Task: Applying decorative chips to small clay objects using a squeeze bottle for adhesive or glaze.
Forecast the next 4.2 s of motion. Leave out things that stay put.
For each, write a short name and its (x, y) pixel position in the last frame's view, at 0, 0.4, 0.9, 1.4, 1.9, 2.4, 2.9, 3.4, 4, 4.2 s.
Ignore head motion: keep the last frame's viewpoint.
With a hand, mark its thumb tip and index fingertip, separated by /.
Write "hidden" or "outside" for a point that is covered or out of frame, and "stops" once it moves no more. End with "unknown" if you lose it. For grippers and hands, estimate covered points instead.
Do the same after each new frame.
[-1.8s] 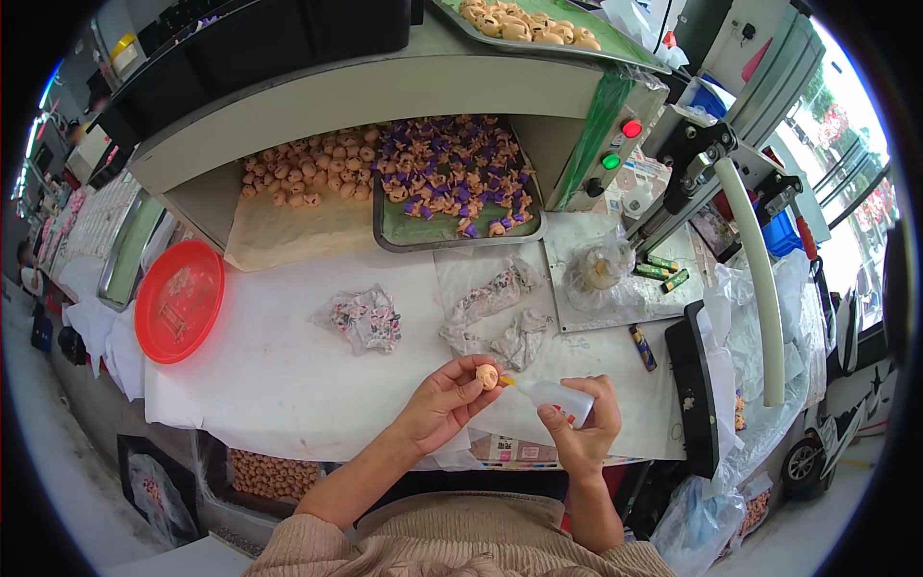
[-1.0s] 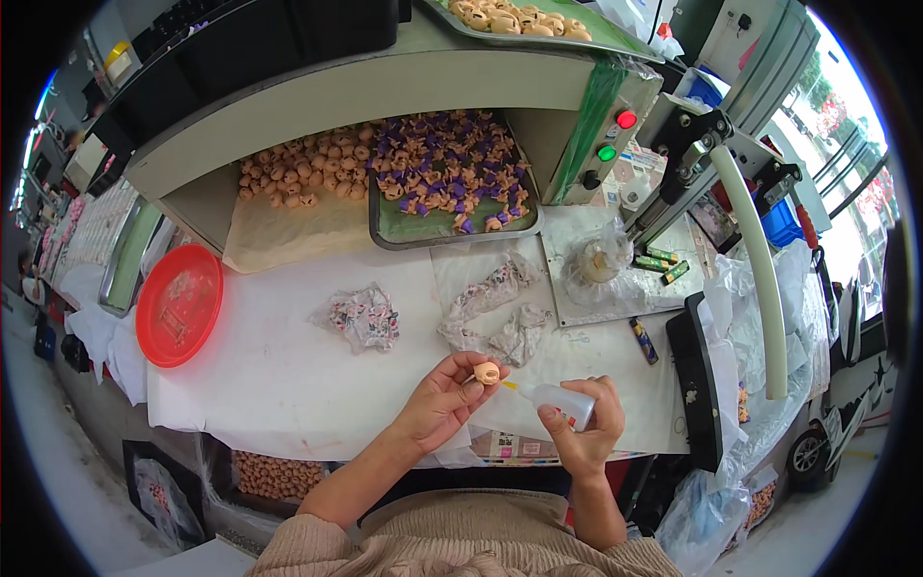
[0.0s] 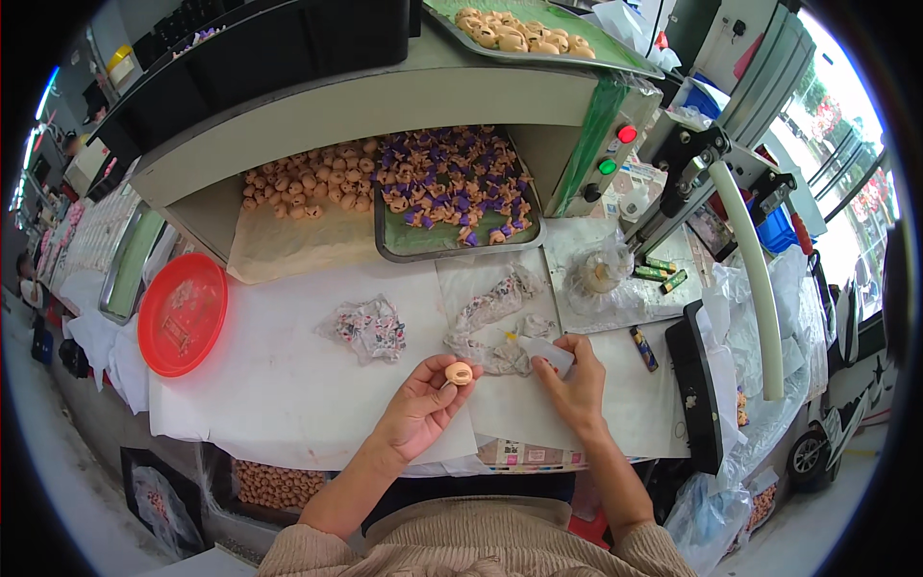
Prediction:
long white press lever: (759, 274) (759, 274) (759, 274) (759, 274) (759, 274) (759, 274) (803, 195) (675, 75) stops
peach doll head: (459, 374) (420, 383) (403, 381) (470, 384) (482, 399) (472, 391) (466, 373) (433, 366) (528, 309) (601, 281)
purple and peach doll body: hidden hidden (460, 245) (488, 386) (494, 397) (480, 382) (470, 356) (431, 347) (522, 290) (597, 267)
assembled purple and peach doll: hidden hidden hidden hidden hidden hidden hidden (616, 275) (778, 365) (764, 397)
left hand: (452, 391)/(452, 361) (413, 399)/(412, 370) (397, 396)/(397, 368) (463, 397)/(466, 370) (480, 412)/(482, 388) (470, 399)/(472, 378) (454, 380)/(462, 359) (429, 376)/(438, 352) (527, 315)/(532, 300) (600, 287)/(601, 279)
right hand: (542, 360)/(559, 347) (479, 254)/(478, 240) (457, 255)/(453, 240) (495, 391)/(491, 373) (500, 396)/(501, 384) (484, 379)/(484, 374) (784, 207)/(788, 168) (684, 256)/(687, 249) (764, 362)/(774, 350) (761, 400)/(768, 390)

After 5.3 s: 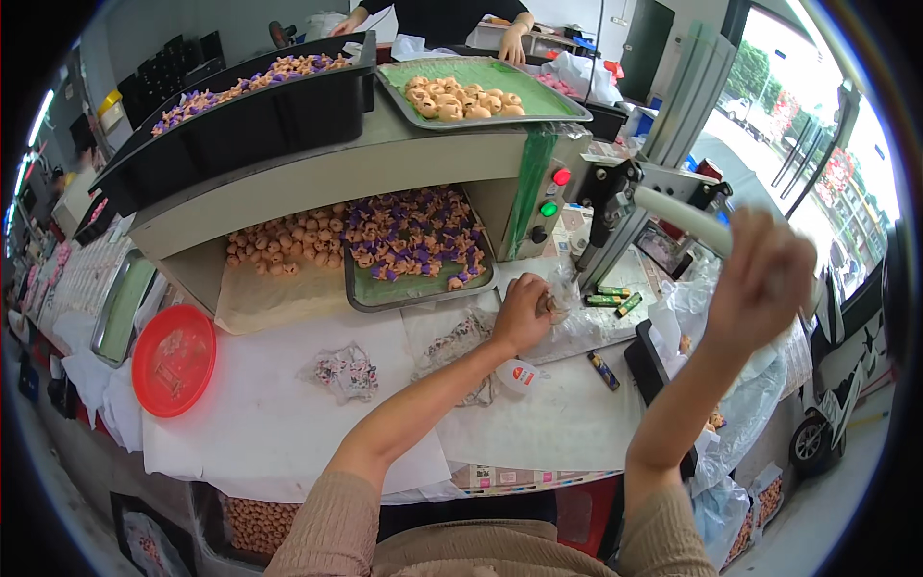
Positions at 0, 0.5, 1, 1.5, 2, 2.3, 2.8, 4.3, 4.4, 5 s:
white squeeze bottle with yellow nozzle: (516, 375) (516, 375) (516, 375) (516, 375) (516, 375) (516, 375) (516, 375) (545, 379) (543, 379) (534, 424)
long white press lever: (717, 235) (684, 283) stops
bunch of purple doll bodies: hidden hidden (409, 258) (378, 258) (517, 325) (519, 353) (521, 402) stops
left hand: (550, 315)/(549, 292) (411, 265)/(398, 234) (416, 270)/(409, 247) (387, 233)/(388, 228) (520, 320)/(526, 327) (583, 412)/(582, 407) (411, 307)/(416, 285) (282, 246)/(282, 247) (281, 248)/(284, 251) (428, 405)/(441, 389)
right hand: (790, 230)/(764, 244) (620, 381)/(624, 349) (545, 409)/(541, 396) (536, 409)/(530, 400) (608, 375)/(603, 370) (619, 383)/(614, 377) (552, 373)/(555, 354) (526, 402)/(536, 378) (526, 403)/(536, 380) (501, 434)/(519, 415)

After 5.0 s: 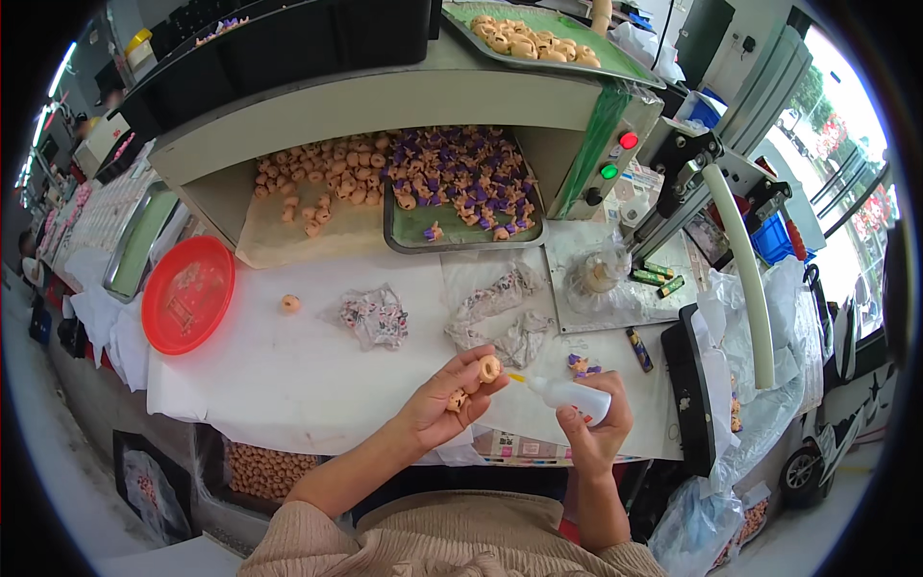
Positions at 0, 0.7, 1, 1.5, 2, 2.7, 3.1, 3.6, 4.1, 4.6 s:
white squeeze bottle with yellow nozzle: (573, 398) (571, 404) (566, 401) (578, 399) (575, 385) (572, 367) (535, 398) stops
peach doll head: (489, 368) (498, 379) (499, 381) (502, 380) (504, 381) (502, 381) (498, 386) (520, 385) (518, 389) (528, 381)
purple and peach doll body: hidden hidden hidden hidden hidden hidden hidden (582, 360) (536, 381) (540, 373)
peach doll head: (457, 400) hidden hidden hidden hidden hidden hidden hidden (496, 391) (506, 385)
left hand: (472, 366)/(487, 349) (479, 369)/(505, 368) (480, 369)/(508, 371) (486, 377)/(507, 370) (490, 381)/(507, 367) (481, 374)/(504, 366) (483, 391)/(501, 370) (509, 387)/(524, 371) (518, 399)/(525, 379) (523, 383)/(529, 376)

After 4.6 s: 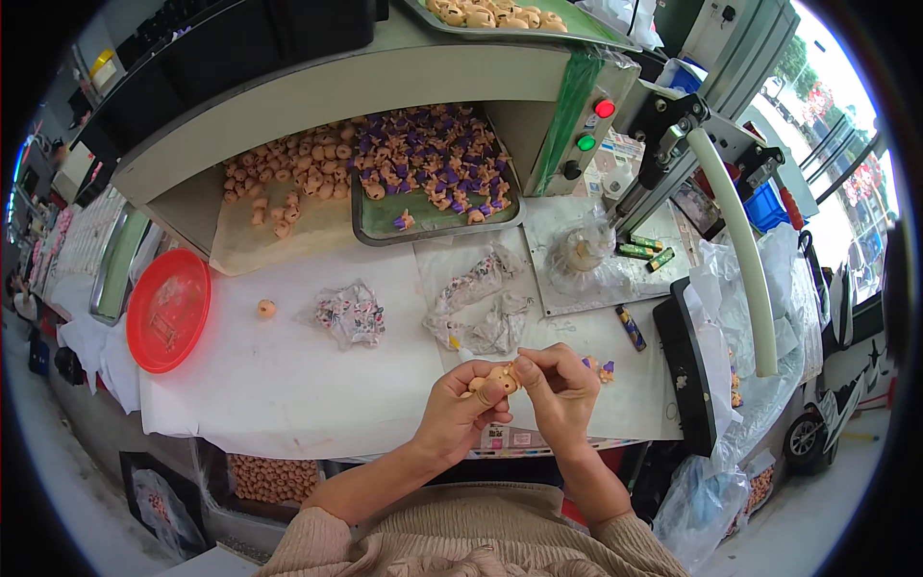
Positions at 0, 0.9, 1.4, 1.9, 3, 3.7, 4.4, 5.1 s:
white squeeze bottle with yellow nozzle: (509, 400) (509, 400) (509, 400) (509, 400) (509, 400) (515, 383) (515, 402) (532, 408)
peach doll head: (502, 379) (515, 374) (569, 302) (632, 261) hidden hidden hidden hidden
purple and peach doll body: (515, 369) (490, 343) (537, 275) hidden hidden hidden hidden hidden
peach doll head: (477, 385) hidden hidden hidden (522, 287) (425, 365) (449, 373) (453, 375)
peach doll head: hidden hidden hidden hidden (488, 312) (395, 408) hidden hidden
left hand: (496, 382)/(504, 373) (482, 368)/(493, 349) (536, 298)/(543, 286) (609, 261)/(603, 242) (514, 279)/(532, 269) (417, 376)/(424, 344) (443, 387)/(451, 358) (450, 391)/(450, 362)
right hand: (521, 362)/(523, 355) (749, 151)/(751, 129) (716, 302)/(723, 288) (757, 365)/(762, 356) (771, 340)/(770, 294) (505, 396)/(521, 376) (490, 410)/(517, 389) (507, 412)/(533, 397)

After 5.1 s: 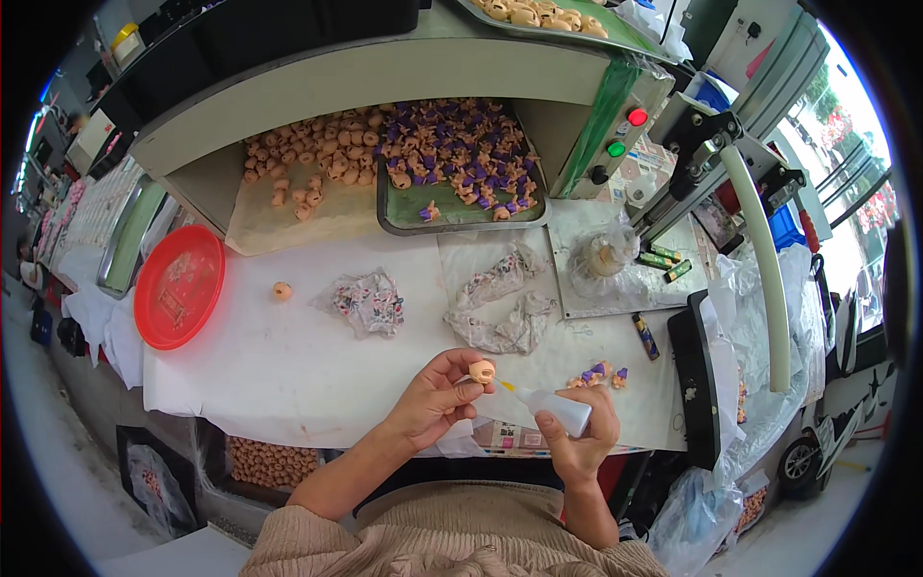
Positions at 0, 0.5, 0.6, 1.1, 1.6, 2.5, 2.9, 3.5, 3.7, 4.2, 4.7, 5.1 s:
white squeeze bottle with yellow nozzle: (557, 410) (554, 410) (557, 410) (526, 352) (520, 358) stops
long white press lever: (766, 263) (766, 263) (766, 263) (766, 263) (766, 263) (766, 263) (766, 263) (766, 263) (766, 263) (766, 263) (766, 263) (837, 221)
peach doll head: hidden hidden hidden hidden hidden hidden hidden (654, 266) (645, 267) (771, 386) hidden hidden
purple and peach doll body: hidden hidden hidden hidden hidden hidden hidden hidden (641, 258) (769, 374) hidden hidden
peach doll head: (482, 372) (481, 373) (482, 373) (501, 380) (514, 382) (542, 397) (543, 395) (508, 390) (538, 372) (621, 274) (639, 269) hidden
purple and peach doll body: hidden hidden hidden hidden hidden (559, 395) (546, 378) (501, 375) (531, 357) (618, 259) hidden hidden
left hand: (477, 388)/(479, 358) (478, 390)/(478, 360) (479, 390)/(477, 361) (499, 398)/(495, 368) (508, 400)/(507, 369) (538, 406)/(539, 387) (538, 402)/(534, 389) (506, 396)/(512, 370) (532, 377)/(537, 351) (625, 280)/(623, 269) (637, 276)/(640, 253) (642, 281)/(638, 247)
right hand: (536, 412)/(562, 398) (535, 410)/(559, 396) (538, 409)/(562, 395) (547, 359)/(563, 343) (616, 387)/(608, 376) (563, 401)/(568, 390) (699, 304)/(695, 295) (725, 249)/(728, 236) (646, 276)/(660, 259) (767, 384)/(777, 374) (790, 266)/(805, 240) unknown

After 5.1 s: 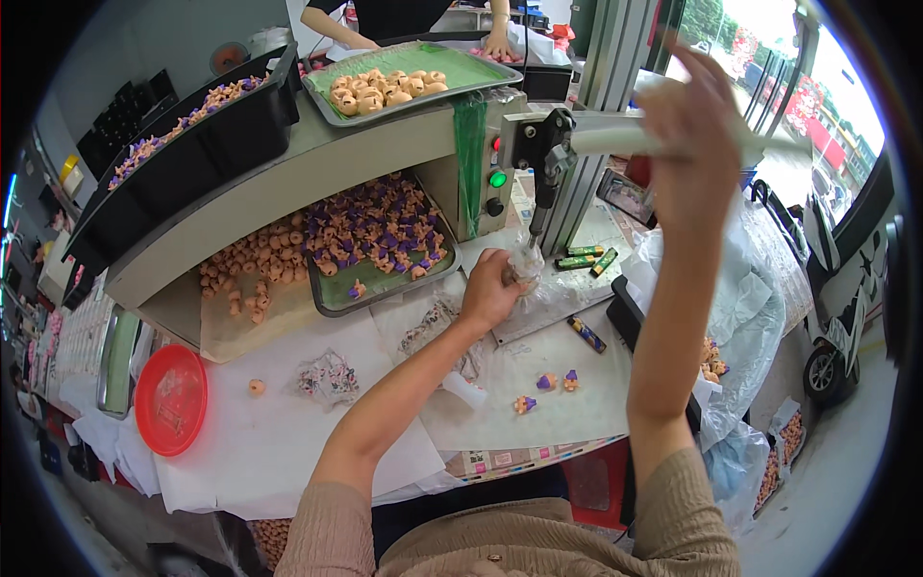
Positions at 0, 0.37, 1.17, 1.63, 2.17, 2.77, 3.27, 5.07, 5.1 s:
white squeeze bottle with yellow nozzle: (463, 388) (463, 388) (532, 399) (516, 420) (507, 417) (503, 420) (503, 423) (468, 379) (468, 379)
long white press lever: (678, 141) (635, 227) stops
peach doll head: hidden (445, 314) (418, 407) (429, 404) (426, 405) (428, 404) (429, 403) (443, 410) (447, 409)
left hand: (526, 286)/(512, 259) (451, 305)/(454, 285) (420, 415)/(421, 392) (423, 410)/(432, 392) (411, 403)/(429, 390) (422, 408)/(430, 390) (426, 415)/(423, 393) (437, 422)/(437, 398) (439, 422)/(440, 397)
right hand: (690, 103)/(654, 85) (570, 317)/(581, 286) (481, 416)/(503, 390) (471, 428)/(495, 405) (466, 421)/(488, 402) (466, 422)/(487, 402) (467, 424)/(488, 406) (547, 378)/(537, 363) (548, 379)/(538, 365)

